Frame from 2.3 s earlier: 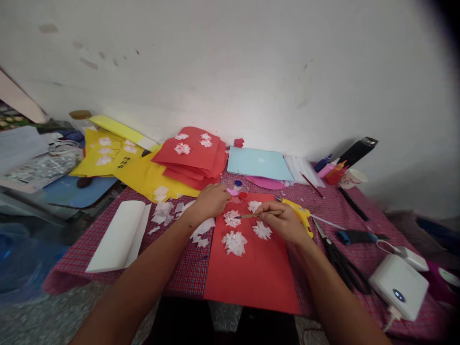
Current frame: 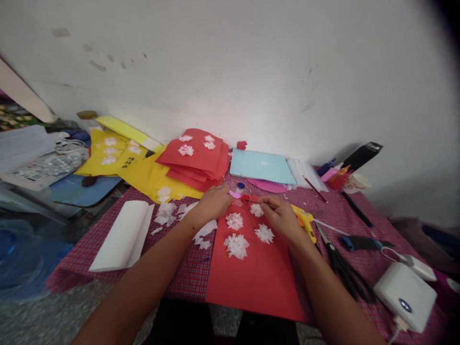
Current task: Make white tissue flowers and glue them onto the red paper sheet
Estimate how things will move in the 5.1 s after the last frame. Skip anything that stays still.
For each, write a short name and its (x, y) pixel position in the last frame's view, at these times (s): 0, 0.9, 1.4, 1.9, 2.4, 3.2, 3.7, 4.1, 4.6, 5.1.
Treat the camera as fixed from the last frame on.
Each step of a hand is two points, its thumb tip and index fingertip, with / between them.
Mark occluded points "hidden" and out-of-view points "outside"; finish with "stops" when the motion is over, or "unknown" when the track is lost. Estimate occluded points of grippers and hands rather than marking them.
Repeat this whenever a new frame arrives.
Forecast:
thin wooden paintbrush: (263, 201) (268, 207) (260, 219) (260, 215) (260, 215) (256, 219) (256, 220) (255, 220) (257, 214) (265, 201)
right hand: (263, 204)/(256, 206) (269, 209)/(266, 210) (262, 220)/(258, 222) (261, 215)/(258, 217) (261, 215)/(258, 216) (258, 220)/(256, 222) (255, 221)/(253, 224) (257, 220)/(255, 222) (259, 215)/(255, 217) (266, 205)/(261, 205)

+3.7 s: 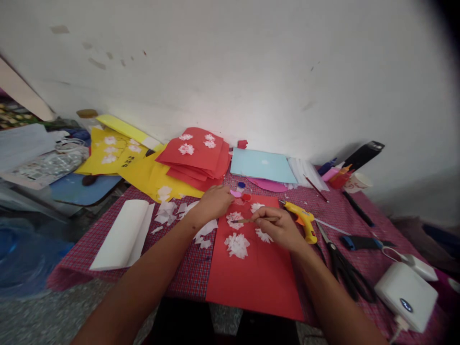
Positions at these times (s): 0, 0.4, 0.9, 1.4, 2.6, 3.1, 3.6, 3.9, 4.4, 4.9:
thin wooden paintbrush: (257, 219) (256, 220) (257, 213) (266, 200) (281, 206) (282, 204) (280, 205) (281, 206) (285, 203) (312, 186)
right hand: (256, 221)/(254, 224) (258, 219)/(255, 221) (260, 214)/(256, 216) (267, 204)/(262, 204) (288, 206)/(283, 206) (286, 205)/(281, 205) (285, 205)/(281, 206) (286, 206)/(282, 206) (287, 204)/(284, 203) (314, 193)/(311, 189)

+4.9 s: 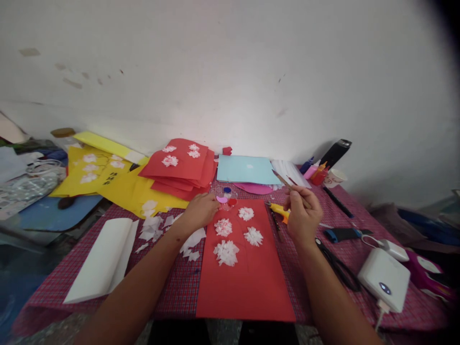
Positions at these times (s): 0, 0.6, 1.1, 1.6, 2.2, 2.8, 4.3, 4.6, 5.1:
thin wooden paintbrush: (289, 187) (250, 205) (259, 199) (251, 214) (243, 214) (243, 214) (262, 207) stops
right hand: (291, 193)/(288, 190) (248, 208)/(242, 206) (261, 202)/(258, 201) (246, 215)/(244, 215) (245, 215)/(243, 214) (244, 215)/(242, 215) (265, 208)/(263, 210) (267, 205)/(265, 207) (265, 205)/(262, 206)

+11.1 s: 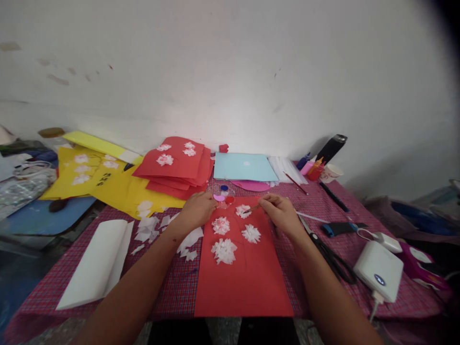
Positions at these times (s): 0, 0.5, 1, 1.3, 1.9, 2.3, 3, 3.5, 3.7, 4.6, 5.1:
thin wooden paintbrush: (257, 205) (253, 200) (249, 202) (254, 200) (264, 201) (262, 202) (264, 200) (267, 202) (265, 203) (266, 201) (252, 199)
right hand: (260, 200)/(260, 206) (255, 202)/(251, 201) (249, 204)/(244, 203) (257, 201)/(252, 200) (269, 200)/(267, 203) (269, 200)/(265, 203) (268, 199)/(265, 202) (271, 200)/(268, 202) (269, 202)/(267, 204) (271, 201)/(268, 204) (254, 203)/(250, 202)

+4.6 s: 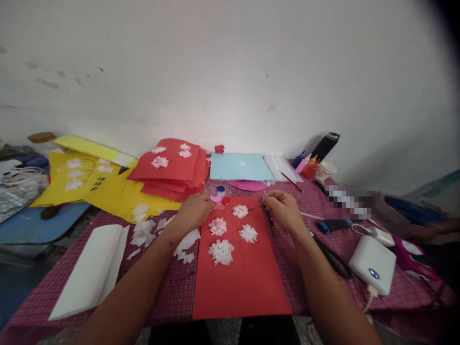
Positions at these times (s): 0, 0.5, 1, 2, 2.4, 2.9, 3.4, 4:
thin wooden paintbrush: (262, 200) (248, 199) (244, 203) (258, 199) (259, 203) (257, 203) (261, 199) (261, 199)
right hand: (266, 200)/(264, 203) (250, 203)/(246, 202) (247, 203)/(243, 203) (261, 201)/(260, 204) (262, 201)/(261, 203) (259, 202)/(257, 205) (263, 201)/(261, 202) (264, 200)/(262, 203)

